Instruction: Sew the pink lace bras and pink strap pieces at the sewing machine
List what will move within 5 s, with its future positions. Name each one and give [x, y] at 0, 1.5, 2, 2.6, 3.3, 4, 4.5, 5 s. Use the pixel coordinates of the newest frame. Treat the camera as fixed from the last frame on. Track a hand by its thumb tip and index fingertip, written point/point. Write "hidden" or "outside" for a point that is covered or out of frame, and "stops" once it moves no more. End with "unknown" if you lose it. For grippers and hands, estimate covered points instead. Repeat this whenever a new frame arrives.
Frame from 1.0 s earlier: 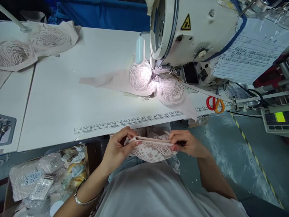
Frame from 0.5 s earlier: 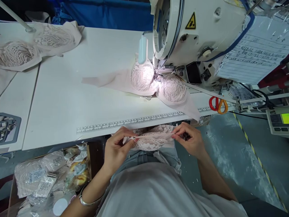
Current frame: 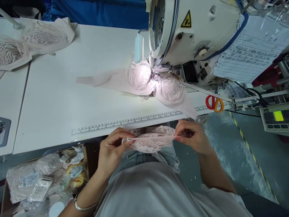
pink lace bra: [151, 143] [153, 144] [157, 143] [156, 142] [155, 143] [175, 172] [127, 143] [132, 141]
black thread snips: [187, 133] [176, 133] [172, 135] hidden hidden [211, 160] [156, 135] [168, 113]
left hand: [132, 138]/[131, 139] [152, 139]/[142, 148] [160, 136]/[157, 138] [159, 135]/[160, 137] [158, 136]/[158, 138] [163, 154]/[169, 147] [124, 139]/[121, 142] [146, 104]/[151, 102]
right hand: [173, 136]/[177, 139] [164, 133]/[170, 135] [159, 134]/[165, 134] [172, 127]/[168, 134] [168, 128]/[164, 132] [198, 173]/[194, 169] [161, 133]/[157, 132] [162, 113]/[161, 111]

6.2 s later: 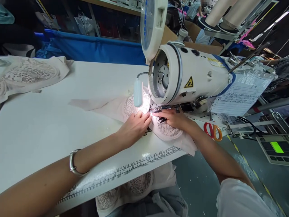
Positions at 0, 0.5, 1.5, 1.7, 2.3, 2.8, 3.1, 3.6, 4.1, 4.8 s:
pink lace bra: [151, 119] [149, 118] [151, 117] [151, 117] [152, 117] [149, 116] [149, 115] [147, 116] [144, 114] [145, 108]
black thread snips: [162, 120] [161, 121] [161, 120] [161, 122] [160, 122] [158, 122] [161, 120] [163, 126] stops
left hand: [141, 122]/[149, 120] [138, 117]/[147, 117] [156, 132]/[152, 120] [153, 130]/[151, 119] [142, 121]/[150, 116] [139, 116]/[148, 114] [150, 126]/[152, 126] [149, 123]/[151, 124] [144, 120]/[150, 122] [143, 122]/[149, 121]
right hand: [167, 116]/[153, 114] [167, 118]/[153, 115] [165, 118]/[155, 116] [167, 119]/[154, 115] [164, 119]/[153, 116] [164, 120]/[152, 118] [163, 120]/[153, 117] [162, 118]/[154, 122] stops

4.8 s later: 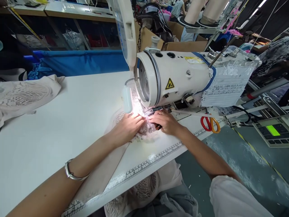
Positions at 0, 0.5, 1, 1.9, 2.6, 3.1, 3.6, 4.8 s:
pink lace bra: [135, 113] [134, 111] [131, 111] [124, 109] [104, 111] stops
pink lace bra: [17, 96] [17, 96] [17, 96] [17, 96] outside outside hidden hidden
black thread snips: [158, 127] [159, 128] [160, 128] [159, 126] [163, 132] [161, 141] hidden [151, 146]
left hand: [139, 126]/[145, 124] [143, 126]/[145, 123] [145, 128]/[150, 126] [135, 119]/[144, 118] unknown
right hand: [157, 120]/[149, 123] [155, 121]/[150, 125] [154, 121]/[151, 124] [159, 119]/[151, 123] [164, 126]/[156, 133] [162, 132]/[153, 140] [151, 211]/outside [138, 152]/[144, 149]

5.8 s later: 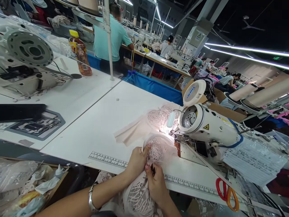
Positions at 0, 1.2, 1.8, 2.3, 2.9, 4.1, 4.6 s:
pink lace bra: [148, 166] [152, 162] [156, 160] [179, 164] [174, 160] stops
black thread snips: [153, 169] [160, 169] [166, 175] [176, 149] [173, 146] [168, 148] [171, 149]
left hand: [155, 143]/[143, 156] [152, 144]/[149, 158] [134, 118]/[131, 109] [170, 165]/[175, 159] [168, 151]/[167, 143] [168, 151]/[170, 141] [165, 152]/[167, 146]
right hand: [147, 164]/[146, 176] [156, 164]/[155, 171] [166, 175]/[160, 175] [184, 154]/[180, 155] [171, 144]/[172, 147] [172, 148]/[169, 140] [174, 149]/[170, 145]

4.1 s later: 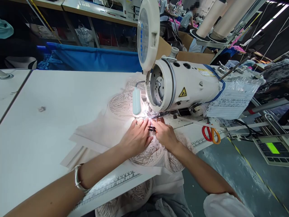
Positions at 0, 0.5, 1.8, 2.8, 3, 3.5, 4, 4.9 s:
pink lace bra: [158, 152] [158, 152] [153, 147] [153, 139] [153, 138] [152, 134] [152, 133] [149, 128]
black thread snips: [153, 129] [155, 129] [163, 137] [159, 129] [159, 128] [160, 126] [165, 134] hidden
left hand: [152, 135]/[150, 122] [150, 137]/[151, 129] [150, 137]/[151, 135] [149, 134]/[147, 130] [149, 133]/[149, 126] [148, 132]/[149, 126] [149, 134]/[150, 128] [147, 128]/[149, 122]
right hand: [156, 127]/[150, 120] [158, 127]/[153, 125] [160, 136]/[159, 132] [161, 128]/[151, 123] [161, 126]/[150, 123] [161, 123]/[154, 122] [166, 127]/[154, 127] unknown

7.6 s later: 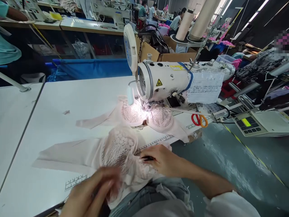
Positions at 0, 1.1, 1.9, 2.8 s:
pink lace bra: [126, 160] [145, 201] [159, 177] [156, 179]
black thread snips: [148, 159] [165, 150] [174, 177] [184, 168]
left hand: [115, 178]/[126, 175] [126, 167]/[121, 176] [161, 182]/[161, 175] [139, 173]/[140, 170]
right hand: [143, 162]/[143, 167] [162, 156]/[168, 160] [161, 180]/[163, 186] [174, 175]/[175, 178]

